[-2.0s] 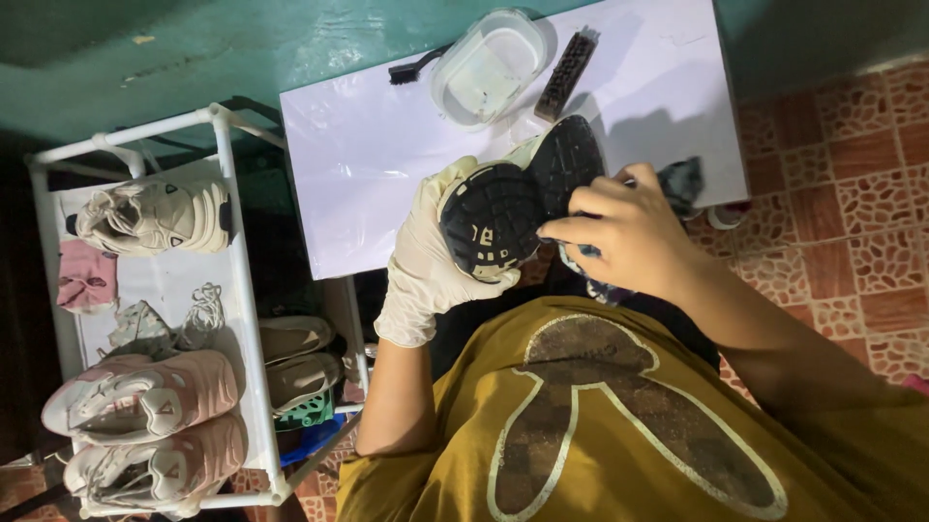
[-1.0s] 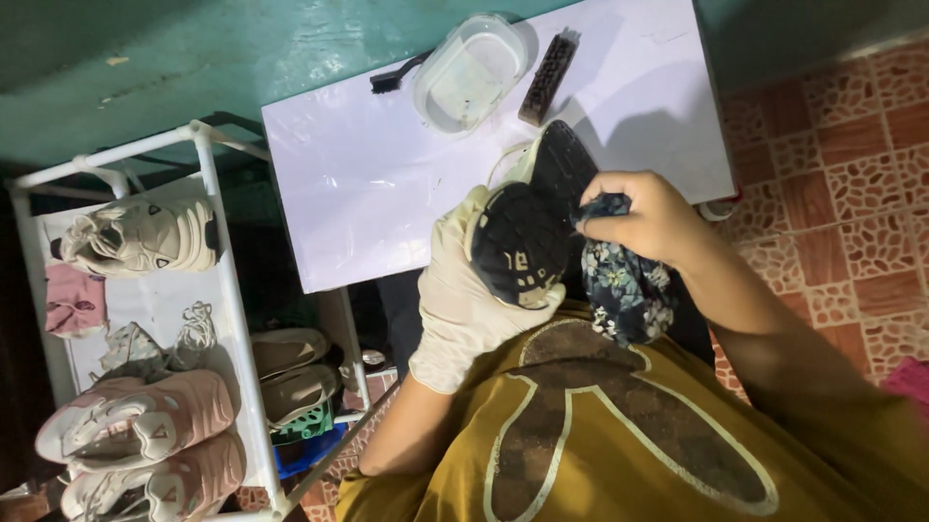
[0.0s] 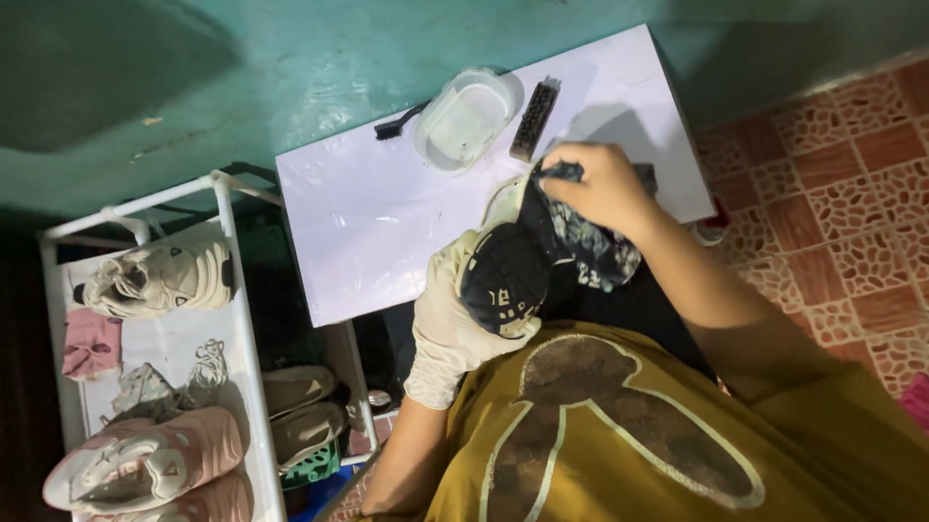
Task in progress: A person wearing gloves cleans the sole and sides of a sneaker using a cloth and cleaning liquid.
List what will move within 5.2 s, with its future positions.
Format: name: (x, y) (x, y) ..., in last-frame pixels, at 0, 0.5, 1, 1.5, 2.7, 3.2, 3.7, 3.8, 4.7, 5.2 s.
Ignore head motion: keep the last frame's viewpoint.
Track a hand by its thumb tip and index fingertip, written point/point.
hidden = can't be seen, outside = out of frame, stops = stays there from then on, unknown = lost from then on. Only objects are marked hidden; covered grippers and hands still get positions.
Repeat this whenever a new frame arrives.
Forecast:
white sneaker with black sole: (518, 254) (523, 244) (516, 239) (517, 242) (543, 243) (551, 244) (526, 257) (521, 257) (521, 245) (501, 243)
dark floral cloth: (592, 239) (591, 242) (600, 241) (597, 234) (624, 264) (617, 262) (600, 241) (597, 241) (618, 228) (592, 200)
left hand: (461, 225)/(502, 256) (471, 225)/(511, 258) (459, 222)/(499, 249) (457, 226)/(501, 252) (493, 233)/(527, 259) (515, 241)/(530, 253) (497, 259)/(497, 240) (493, 258)/(487, 233) (497, 306)/(452, 219) (487, 325)/(432, 213)
right hand: (541, 189)/(540, 169) (549, 183)/(541, 175) (548, 186)/(539, 177) (555, 174)/(555, 160) (570, 218)/(564, 196) (567, 212)/(564, 193) (547, 207)/(536, 192) (544, 208)/(530, 191) (572, 205)/(565, 185) (558, 209)/(545, 208)

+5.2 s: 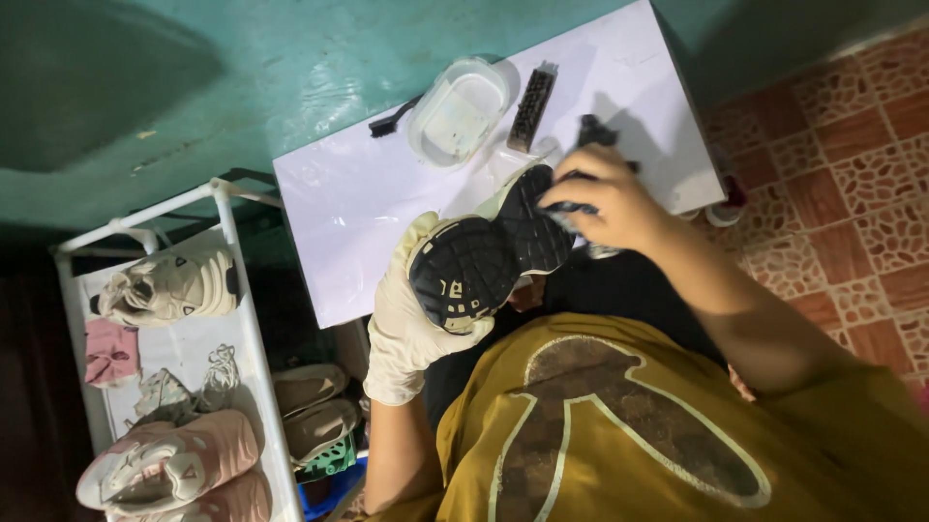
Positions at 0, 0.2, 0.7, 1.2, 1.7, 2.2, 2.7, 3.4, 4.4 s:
white sneaker with black sole: (496, 249) (493, 251) (487, 246) (485, 241) (485, 251) (480, 262) (487, 268) (479, 240) (478, 229)
dark floral cloth: (592, 196) (589, 197) (604, 204) (607, 216) (554, 219) (536, 224) (533, 201) (589, 194) (604, 198)
left hand: (484, 335)/(425, 221) (479, 335)/(419, 218) (477, 334)/(422, 220) (474, 323)/(413, 212) (469, 325)/(400, 220) (468, 333)/(406, 222) (473, 351)/(430, 241) (448, 315)/(403, 225) (512, 265)/(490, 173)
right hand: (557, 206)/(544, 207) (558, 204)/(547, 209) (558, 185)/(550, 181) (561, 195)/(555, 190) (534, 201)/(541, 170) (503, 202)/(519, 173) (513, 171)/(529, 149) (565, 162)/(580, 142) (574, 157)/(592, 142)

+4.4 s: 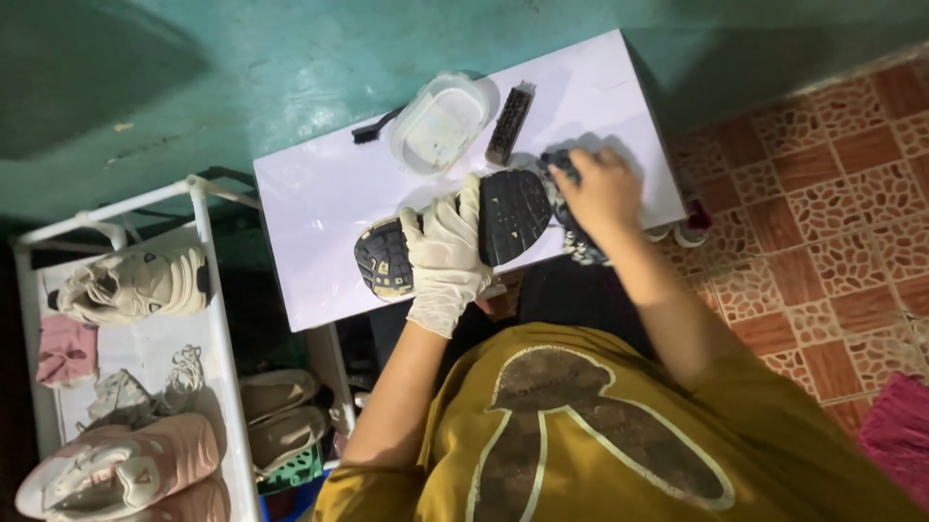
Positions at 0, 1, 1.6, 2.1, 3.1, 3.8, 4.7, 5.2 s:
dark floral cloth: (575, 212) (543, 204) (561, 235) (553, 219) (560, 204) (556, 191) (581, 211) (563, 230)
left hand: (486, 273)/(466, 182) (481, 259)/(463, 174) (487, 263)/(461, 177) (479, 254)/(460, 174) (477, 259)/(461, 173) (479, 251)/(460, 168) (475, 249)/(457, 175) (478, 243)/(457, 180)
right hand: (547, 171)/(565, 159) (512, 155)/(533, 146) (528, 196)/(537, 171) (536, 170)/(544, 149) (525, 156)/(537, 137) (504, 161)/(516, 145) (550, 160)/(568, 152) (535, 181)/(539, 158)

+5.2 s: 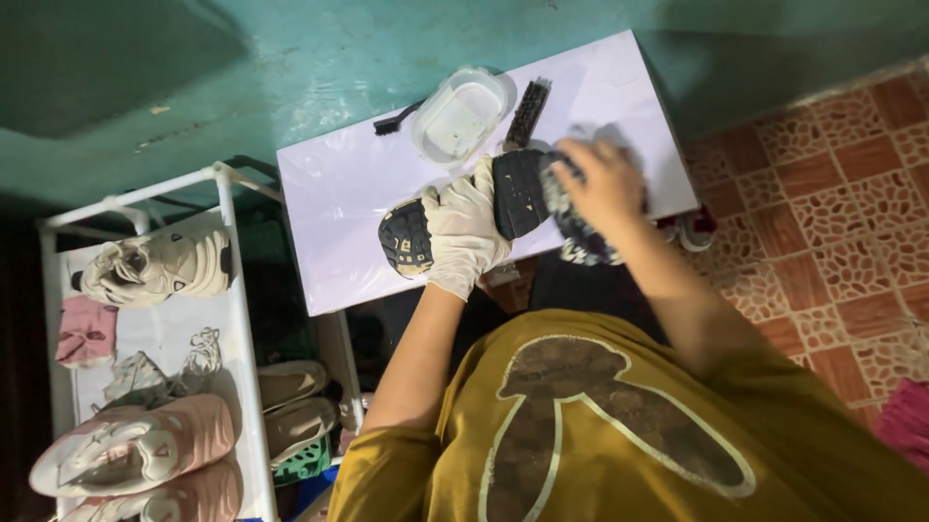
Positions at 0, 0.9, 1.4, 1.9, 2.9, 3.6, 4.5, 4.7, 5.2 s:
dark floral cloth: (581, 215) (581, 236) (574, 237) (582, 228) (574, 229) (590, 204) (582, 206) (580, 207) (584, 197)
left hand: (495, 231)/(478, 166) (487, 213)/(473, 160) (490, 223)/(474, 160) (492, 224)/(472, 156) (498, 235)/(479, 154) (511, 237)/(478, 160) (512, 240)/(477, 159) stops
right hand: (554, 167)/(558, 144) (555, 191)/(570, 171) (544, 193)/(558, 169) (552, 193)/(558, 164) (550, 184)/(557, 169) (568, 159)/(574, 143) (560, 155)/(570, 135) (547, 167)/(548, 152) (546, 149)/(546, 136)

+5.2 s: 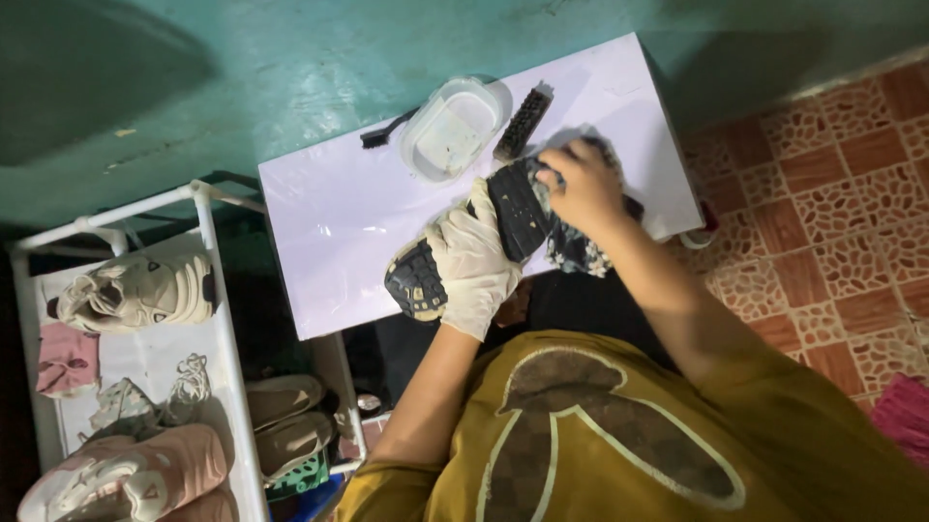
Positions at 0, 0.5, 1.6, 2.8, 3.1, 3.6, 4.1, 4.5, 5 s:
dark floral cloth: (584, 220) (578, 230) (580, 236) (580, 241) (578, 242) (578, 242) (576, 242) (576, 240) (571, 210)
right hand: (543, 169)/(543, 155) (541, 174)/(546, 145) (539, 182)/(538, 164) (537, 187)/(539, 168) (537, 185)/(540, 164) (537, 183)/(544, 159) (545, 182)/(575, 158) (539, 177)/(568, 153) (536, 157)/(546, 136)

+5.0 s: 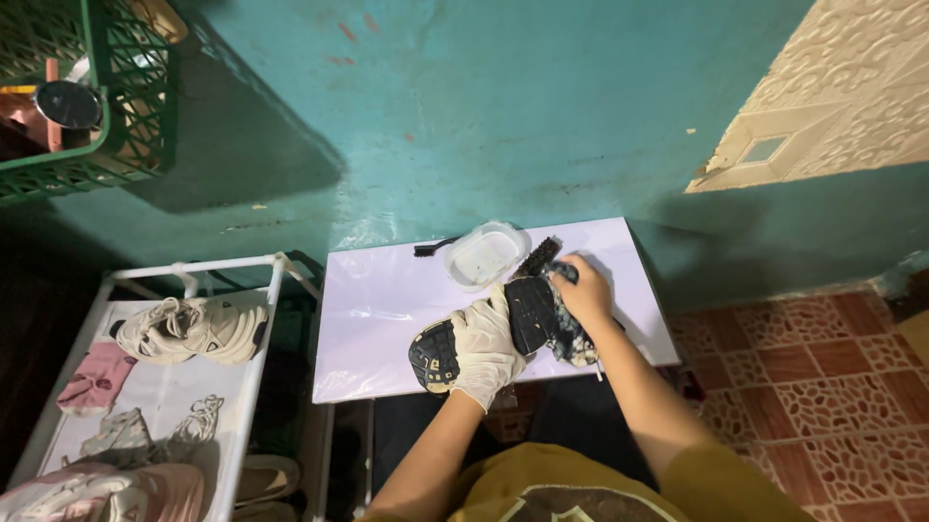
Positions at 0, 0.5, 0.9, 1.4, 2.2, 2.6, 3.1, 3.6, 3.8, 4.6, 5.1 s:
dark floral cloth: (573, 325) (575, 333) (559, 330) (592, 331) (569, 314) (579, 325) (592, 315) (577, 292) (578, 291) (590, 307) (594, 309)
left hand: (515, 368)/(493, 291) (518, 361)/(494, 289) (519, 360)/(495, 288) (520, 363)/(497, 287) (517, 363)/(494, 289) (521, 366)/(495, 290) (514, 366)/(493, 290) (518, 368)/(498, 289) (522, 369)/(499, 292) (510, 376)/(511, 302) (511, 377)/(511, 302)
right hand: (549, 279)/(558, 267) (556, 280)/(565, 276) (536, 284)/(544, 271) (574, 282)/(580, 278) (547, 268)/(552, 268) (555, 279)/(561, 281) (568, 267)/(574, 268) (536, 271)/(542, 259) (533, 273)/(543, 262) (564, 264)/(565, 282) (564, 265)/(565, 279)

